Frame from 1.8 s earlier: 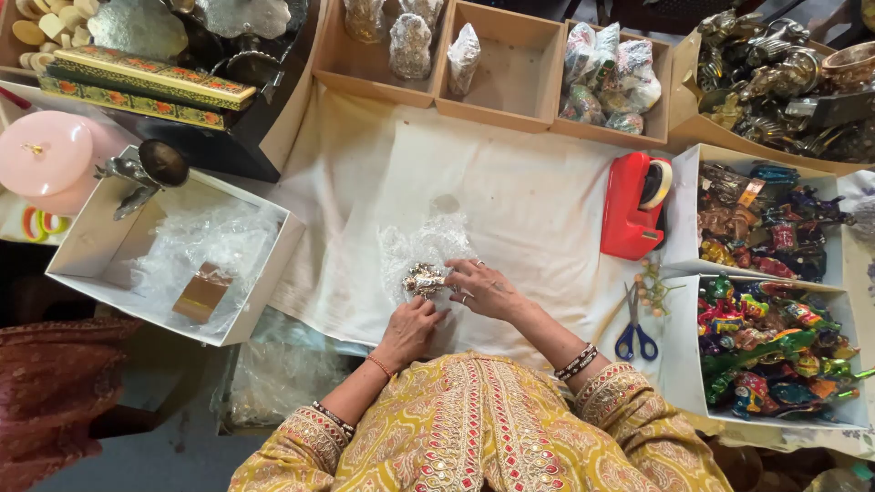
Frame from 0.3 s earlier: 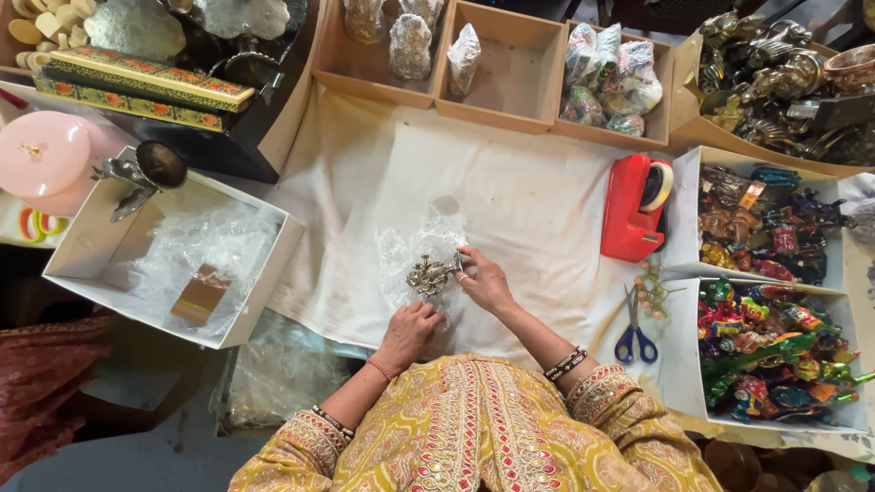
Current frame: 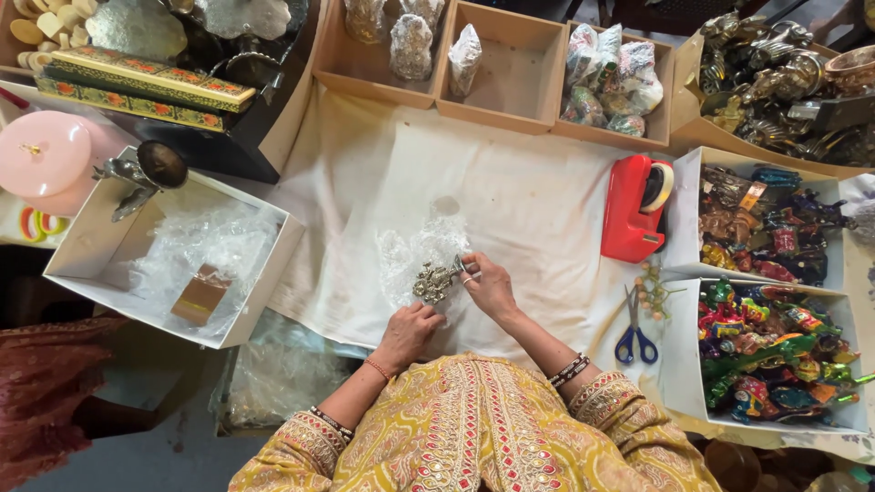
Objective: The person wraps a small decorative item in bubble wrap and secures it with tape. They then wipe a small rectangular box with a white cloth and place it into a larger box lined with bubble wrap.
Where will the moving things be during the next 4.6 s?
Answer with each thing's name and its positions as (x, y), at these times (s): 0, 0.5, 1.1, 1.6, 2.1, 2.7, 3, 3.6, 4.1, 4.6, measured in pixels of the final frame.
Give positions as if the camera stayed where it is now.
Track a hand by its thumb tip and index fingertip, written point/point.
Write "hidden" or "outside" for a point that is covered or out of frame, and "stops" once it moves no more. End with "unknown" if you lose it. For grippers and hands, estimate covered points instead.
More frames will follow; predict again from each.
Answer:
clear bubble wrap sheet: (421, 261) (424, 258) (430, 256) (432, 253) (435, 253) (430, 257) (433, 266) (440, 273) (427, 274) (432, 278)
left hand: (433, 330)/(441, 322) (430, 290)/(432, 288) (421, 269)/(421, 268) (441, 283)/(449, 277) (452, 289)/(457, 280) (448, 289)/(457, 279) (451, 290)/(446, 268) (445, 281)/(445, 278) (400, 272)/(393, 254) (409, 263)/(412, 258)
right hand: (462, 273)/(466, 260) (457, 289)/(460, 258) (460, 271)/(462, 267) (458, 268)/(462, 264) (475, 237)/(479, 230) (459, 255)/(460, 247) (467, 281)/(464, 275) (470, 296)/(464, 281) (475, 288)/(466, 283) (476, 288)/(468, 284)

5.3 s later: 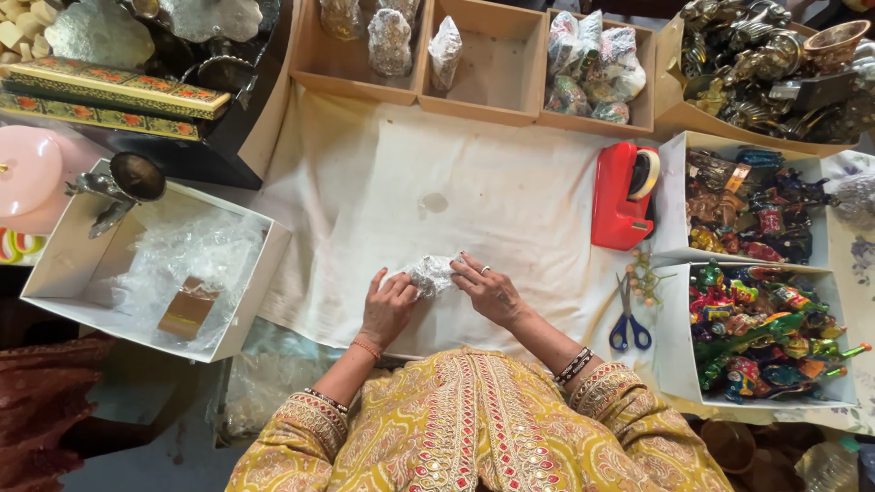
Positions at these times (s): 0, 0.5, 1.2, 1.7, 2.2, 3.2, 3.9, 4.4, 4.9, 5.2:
small ornate metal figurine: (431, 276) (431, 255) (425, 250) (431, 248) (438, 252) (433, 251) (466, 253) (476, 248) (473, 257) (478, 260)
clear bubble wrap sheet: (429, 275) (422, 246) (420, 242) (426, 235) (430, 242) (423, 240) (461, 251) (467, 241) (470, 249) (474, 251)
left hand: (415, 297)/(413, 291) (417, 277)/(426, 245) (403, 248)/(368, 228) (444, 291)/(453, 259) (454, 283)/(454, 269) (452, 276)/(446, 272) (453, 252)/(445, 254) (475, 264)/(460, 249) (470, 259)/(464, 252) (472, 258)/(469, 252)
right hand: (468, 282)/(457, 279) (455, 279)/(452, 269) (453, 282)/(452, 271) (457, 281)/(452, 264) (475, 276)/(470, 251) (473, 260)/(467, 250) (471, 257)/(476, 246) (476, 250)/(487, 245) (485, 255)/(484, 245) (485, 254)/(487, 248)

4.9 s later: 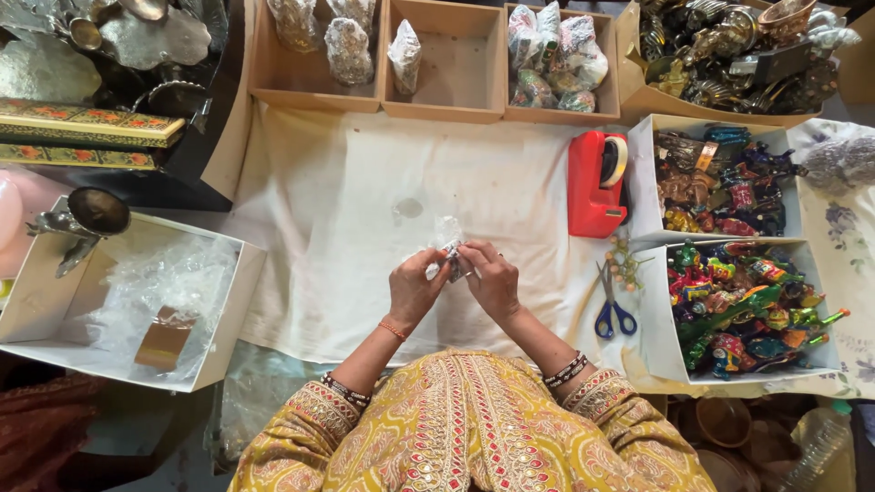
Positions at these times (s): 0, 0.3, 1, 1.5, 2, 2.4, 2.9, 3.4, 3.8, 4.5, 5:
strip of clear tape: hidden hidden hidden hidden hidden hidden hidden hidden (611, 199) (610, 217) (616, 232)
right hand: (463, 258)/(461, 248) (464, 257)/(465, 250) (464, 253)/(461, 241) (466, 255)/(468, 249) (469, 249)/(467, 243) (452, 267)/(452, 251) (476, 255)/(472, 246) (624, 199)/(627, 201) (613, 197)/(612, 203) (611, 221)/(612, 222) (614, 231)/(619, 233)

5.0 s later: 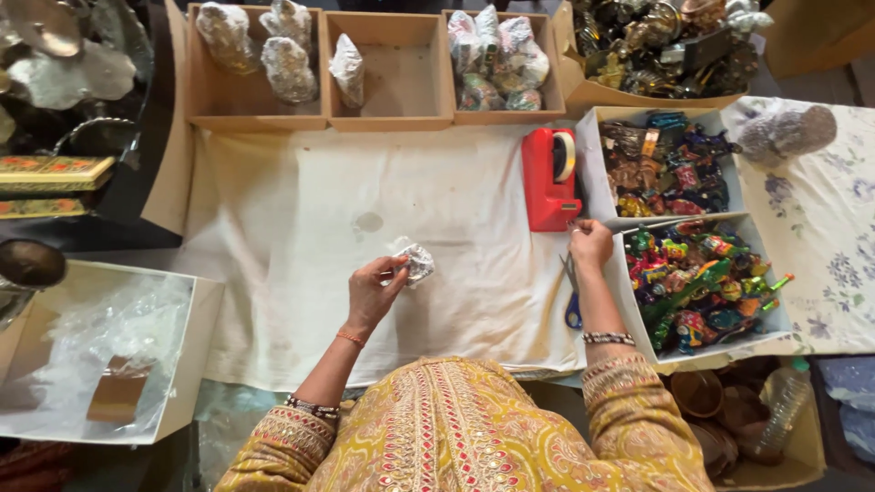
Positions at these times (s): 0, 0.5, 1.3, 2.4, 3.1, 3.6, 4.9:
clear bubble wrap sheet: (412, 261) (410, 261) (400, 263) (401, 264) (391, 261) (395, 262) (410, 276)
strip of clear tape: (571, 224) (417, 261) (411, 260) hidden hidden hidden hidden
left hand: (405, 268)/(404, 259) (408, 271)/(408, 262) (411, 271)/(405, 255) (397, 273)/(393, 259) (423, 302)/(421, 284) (372, 281)/(356, 275) (405, 277)/(405, 269)
right hand: (570, 223)/(574, 224) (416, 259)/(419, 261) (414, 261)/(421, 258) (427, 262)/(424, 265) (427, 270)/(427, 276) (423, 286)/(424, 280) (424, 290)/(418, 275)

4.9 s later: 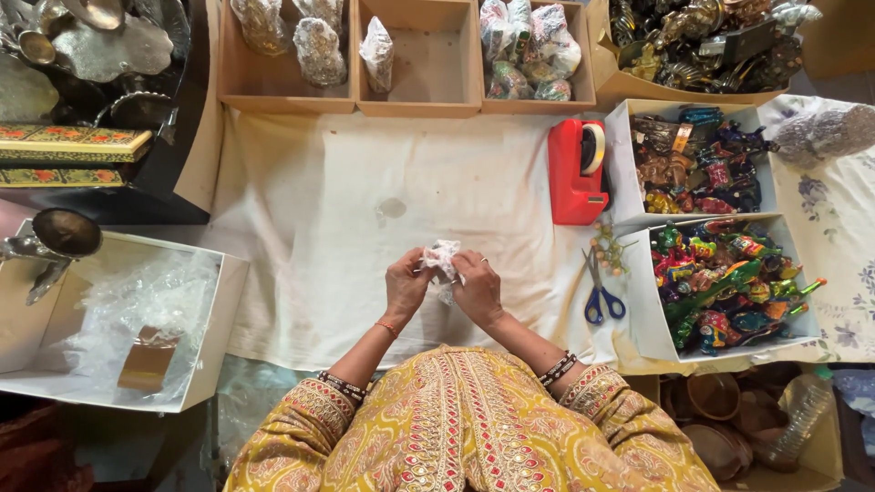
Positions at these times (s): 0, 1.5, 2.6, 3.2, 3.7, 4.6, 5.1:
small ornate metal figurine: (442, 264) (455, 275) (448, 275) (454, 270) stops
clear bubble wrap sheet: (442, 261) (455, 273) (449, 274) (454, 269) stops
left hand: (436, 263)/(436, 254) (457, 278)/(450, 270) (449, 278)/(439, 267) (452, 275)/(440, 250) (455, 276)/(458, 265) (454, 284)/(460, 264) (465, 294)/(457, 267)
right hand: (455, 276)/(451, 260) (463, 274)/(470, 256) (454, 274)/(476, 260) (461, 266)/(464, 270) (465, 269)/(475, 252) (475, 291)/(466, 268) (584, 194)/(582, 192)

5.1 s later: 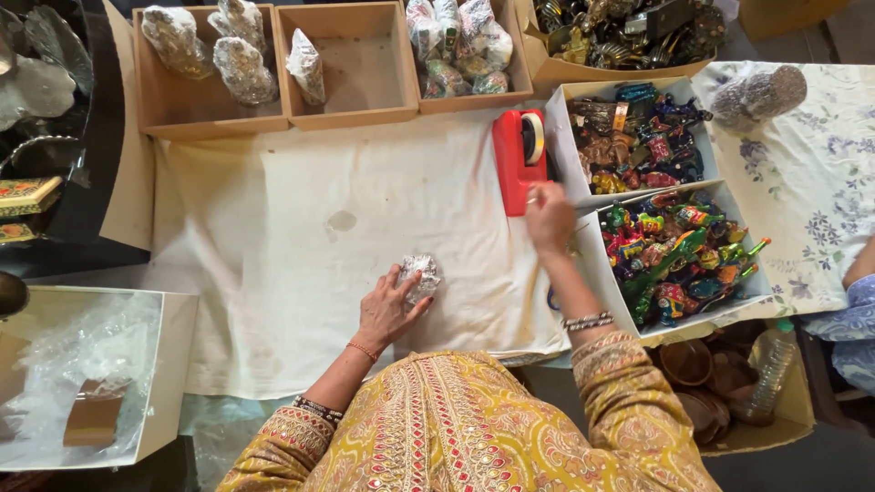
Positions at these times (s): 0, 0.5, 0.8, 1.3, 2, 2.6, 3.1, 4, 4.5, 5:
strip of clear tape: hidden hidden (545, 162) (544, 198) (438, 264) (428, 273) (430, 283) hidden hidden hidden
right hand: (534, 189)/(532, 186) (540, 172)/(540, 179) (548, 167)/(546, 173) (543, 199)/(541, 205) (448, 265)/(441, 264) (423, 270)/(430, 279) (426, 280)/(445, 297) (433, 286)/(425, 278) (433, 298)/(422, 283) (555, 178)/(557, 175)

